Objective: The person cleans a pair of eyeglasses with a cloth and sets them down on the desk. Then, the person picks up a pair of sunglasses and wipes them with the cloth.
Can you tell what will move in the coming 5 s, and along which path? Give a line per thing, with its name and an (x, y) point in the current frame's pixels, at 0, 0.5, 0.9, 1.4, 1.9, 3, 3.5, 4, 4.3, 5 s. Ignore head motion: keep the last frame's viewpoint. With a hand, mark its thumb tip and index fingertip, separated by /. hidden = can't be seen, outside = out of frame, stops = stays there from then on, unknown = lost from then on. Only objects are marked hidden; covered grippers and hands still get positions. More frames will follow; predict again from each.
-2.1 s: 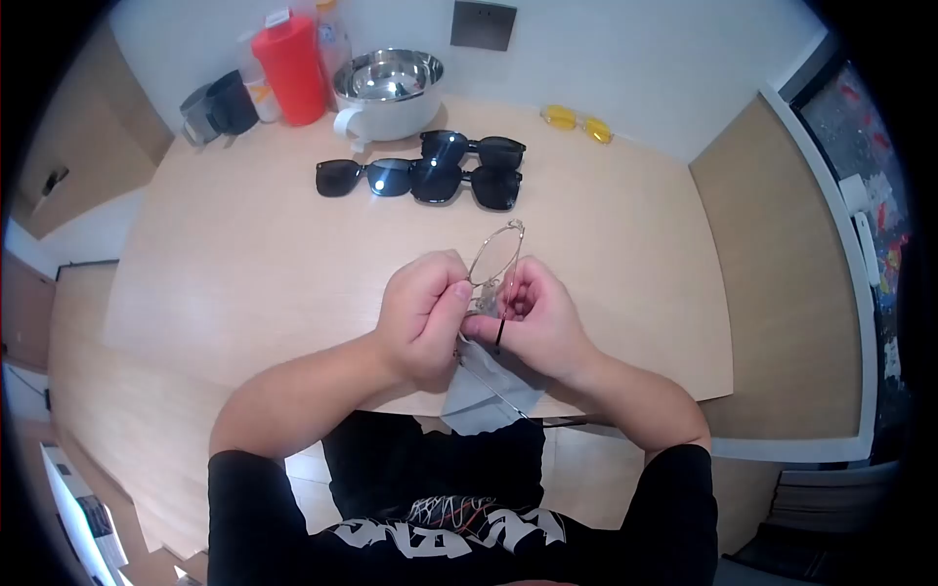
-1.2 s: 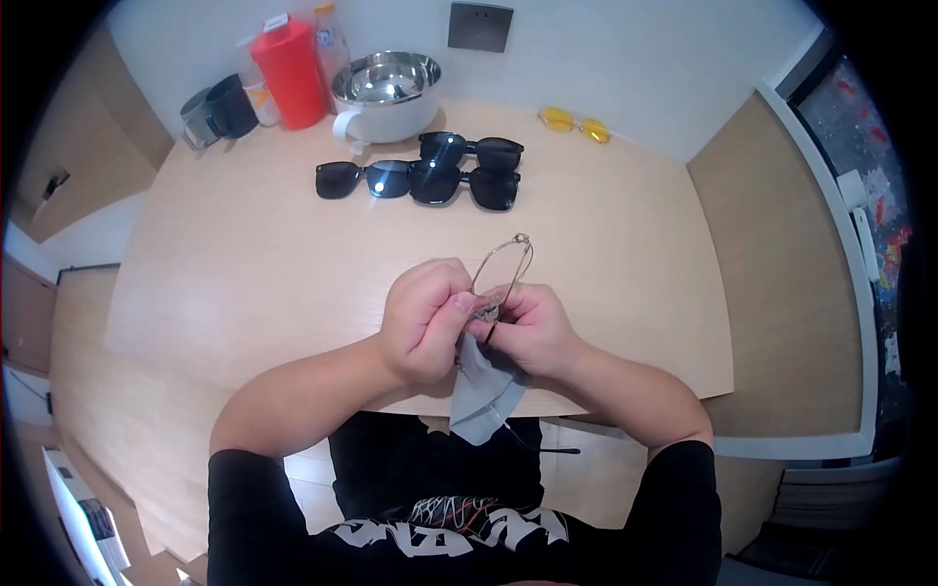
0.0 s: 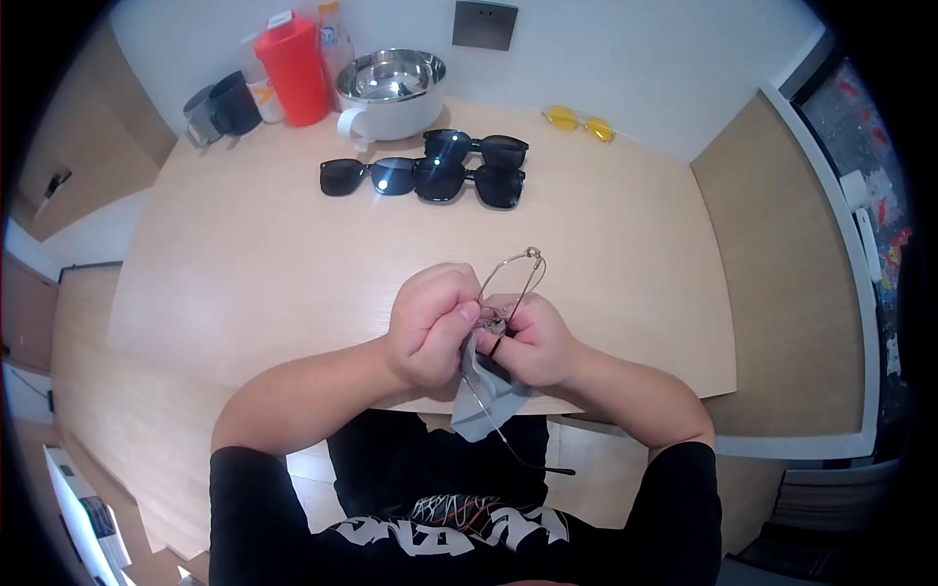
thin metal-framed eyeglasses: (490, 316) (491, 324) (490, 329) (481, 313) (488, 331) (471, 296) (475, 299) (459, 282) (444, 263) (458, 268)
gray cleaning cloth: (484, 387) (487, 394) (482, 390) (487, 384) (488, 391) (497, 375) (499, 365) (493, 362) (562, 261) (566, 248)
left hand: (468, 313)/(468, 317) (469, 319)/(469, 320) (466, 320)/(466, 320) (459, 309)/(457, 311) (465, 322)/(463, 323) (438, 290)/(447, 296) (449, 289)/(455, 299) (428, 265)/(433, 280) (410, 242)/(408, 269) (429, 256)/(435, 273)
right hand: (469, 346)/(467, 337) (466, 356)/(452, 339) (476, 345)/(470, 348) (467, 362)/(454, 338) (463, 355)/(459, 346) (475, 345)/(467, 330) (488, 335)/(480, 313) (507, 316)/(501, 308) (591, 222)/(605, 212) (521, 407)/(543, 362)

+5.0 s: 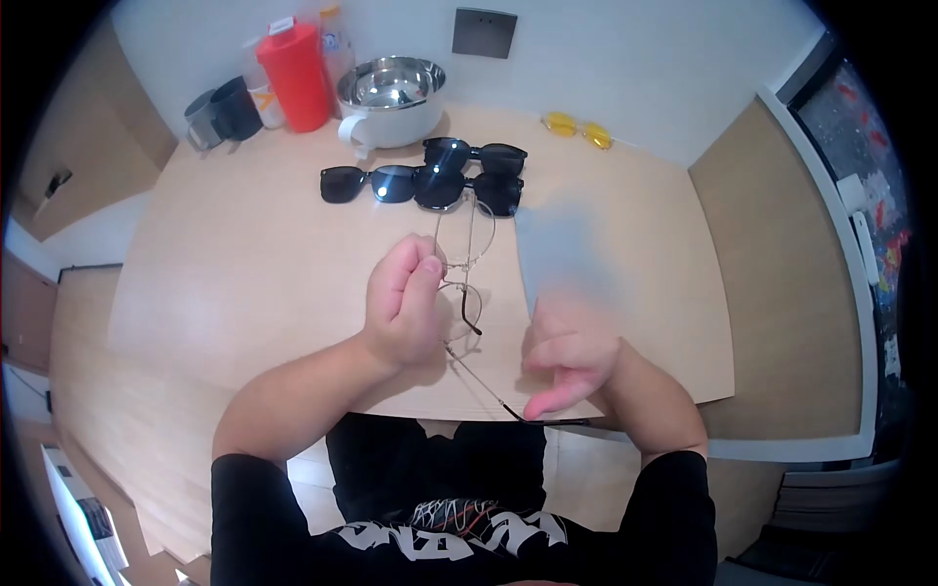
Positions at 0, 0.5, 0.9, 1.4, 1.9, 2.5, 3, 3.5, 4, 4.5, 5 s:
thin metal-framed eyeglasses: (457, 274) (467, 279) (482, 301) (496, 310) (499, 310) (491, 290) (492, 295) (498, 286) (506, 326) (514, 328) (516, 336)
left hand: (429, 262)/(435, 279) (442, 264)/(445, 283) (459, 294)/(456, 304) (468, 309)/(465, 314) (472, 314)/(467, 320) (485, 307)/(478, 304) (495, 319)/(487, 312) (475, 292)/(465, 270) (474, 277)/(488, 246) (485, 295)/(499, 279) (481, 281)/(494, 293)
right hand: (520, 411)/(541, 366) (517, 411)/(536, 373) (512, 361)/(528, 356) (504, 328)/(534, 336) (503, 321)/(535, 329) (499, 292)/(495, 294) (497, 292)/(494, 297) (513, 279)/(509, 279) (516, 322)/(508, 318) (520, 314)/(512, 316) (511, 320)/(507, 324)

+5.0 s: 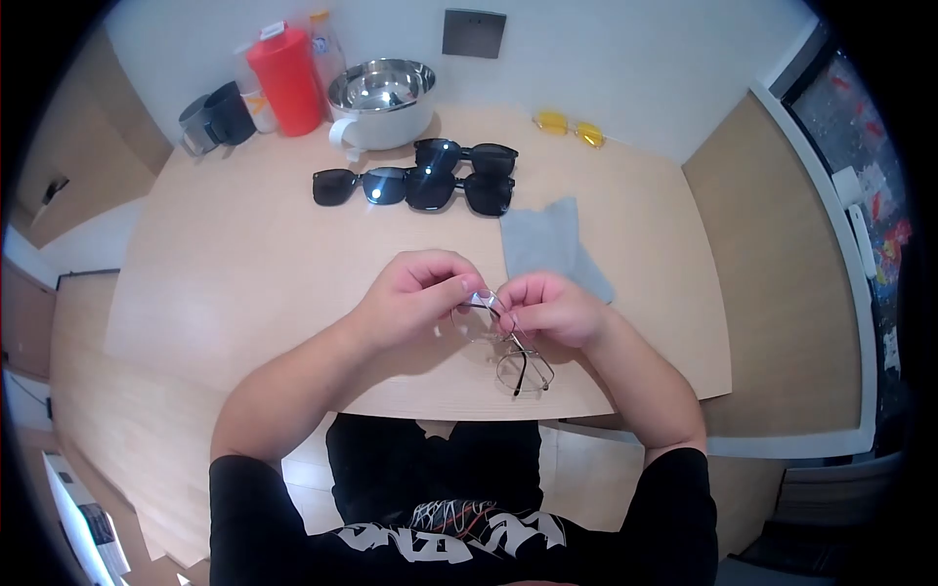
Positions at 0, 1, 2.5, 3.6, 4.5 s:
thin metal-framed eyeglasses: (507, 334) (490, 279) (575, 165) (572, 162) (571, 139)
left hand: (471, 280)/(484, 291) (441, 239)/(459, 252) (468, 248)/(494, 225) unknown
right hand: (503, 319)/(499, 323) (522, 275)/(522, 270) (586, 152)/(586, 150) (562, 192)/(561, 171) (550, 166)/(559, 143)

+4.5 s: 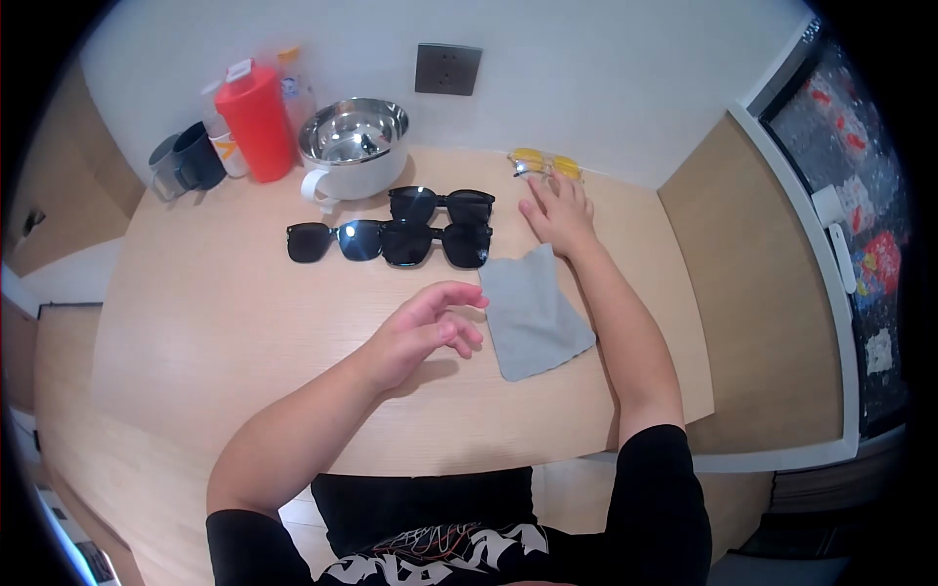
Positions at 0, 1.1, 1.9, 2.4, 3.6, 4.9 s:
black sunglasses with gold chain arms: (334, 239) (334, 239) (334, 239) (334, 239) (317, 261) (398, 257)
left hand: (454, 323)/(478, 292) (454, 332)/(478, 300) (454, 338)/(476, 304) (350, 247)/(325, 218) (310, 275)/(290, 252) (393, 274)/(383, 264)
right hand: (525, 206)/(534, 179) (557, 205)/(579, 197) (559, 205)/(585, 198) (558, 205)/(584, 195) (560, 250)/(582, 228) (560, 282)/(543, 259)

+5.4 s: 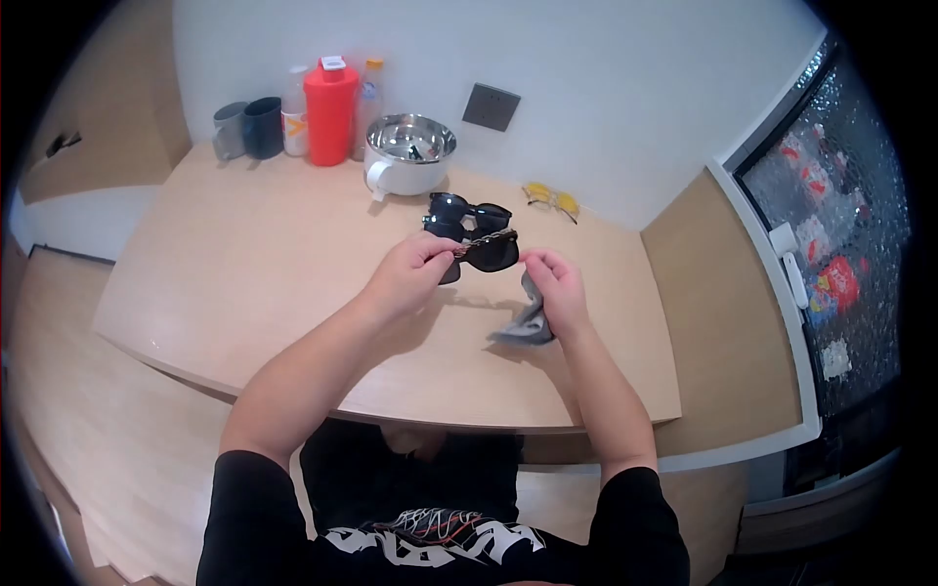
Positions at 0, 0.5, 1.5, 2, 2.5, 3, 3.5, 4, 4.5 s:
gray cleaning cloth: (529, 315) (510, 323) (510, 322) (510, 319) (509, 321) (506, 323) stops
black sunglasses with gold chain arms: (466, 253) (469, 278) (476, 268) (483, 264) (479, 270) (480, 280) stops
left hand: (451, 254)/(462, 250) (448, 275)/(460, 268) (454, 265)/(468, 255) (460, 272)/(474, 261) (462, 285)/(476, 275) (464, 299)/(479, 289) (470, 299)/(477, 291) (465, 297)/(476, 286) (462, 296)/(469, 288)
right hand: (528, 259)/(517, 260) (505, 280)/(500, 277) (511, 278)/(508, 275) (516, 281)/(516, 275) (511, 289)/(511, 281) stops

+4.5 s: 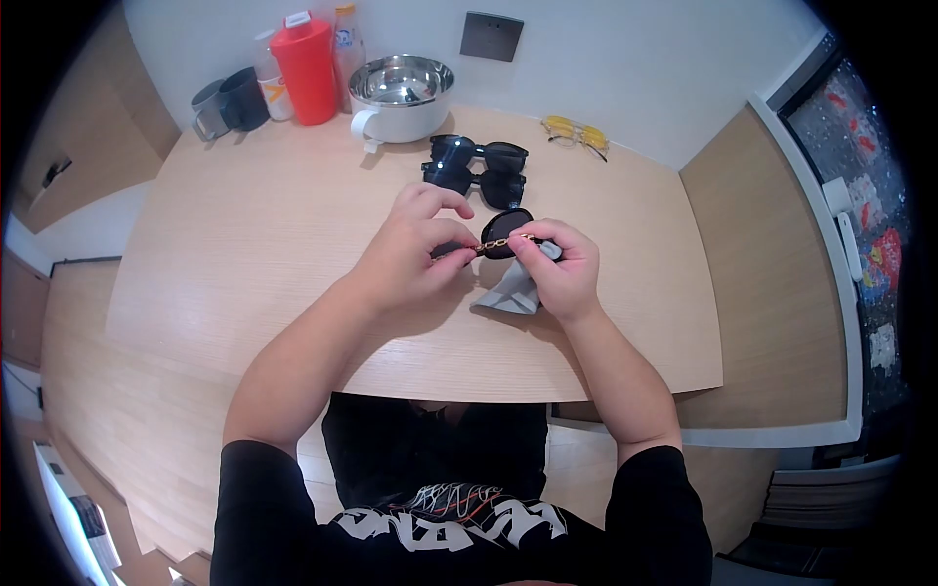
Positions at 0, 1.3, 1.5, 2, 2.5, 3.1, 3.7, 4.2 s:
gray cleaning cloth: (514, 287) (524, 258) (533, 254) (523, 262) (518, 264) (522, 266) (518, 260) (518, 258)
black sunglasses with gold chain arms: (478, 240) (467, 246) (473, 257) stops
left hand: (463, 256)/(469, 247) (458, 209)/(466, 232) (469, 226)/(477, 246) (467, 225)/(474, 245) (465, 225)/(477, 241) (470, 233)/(474, 253) stops
right hand: (514, 244)/(514, 238) (524, 239)/(541, 208) (524, 233)/(544, 206) (516, 241)/(533, 213) (501, 257)/(522, 215) (515, 244)/(525, 224) (494, 270)/(514, 226) (493, 267)/(516, 225)

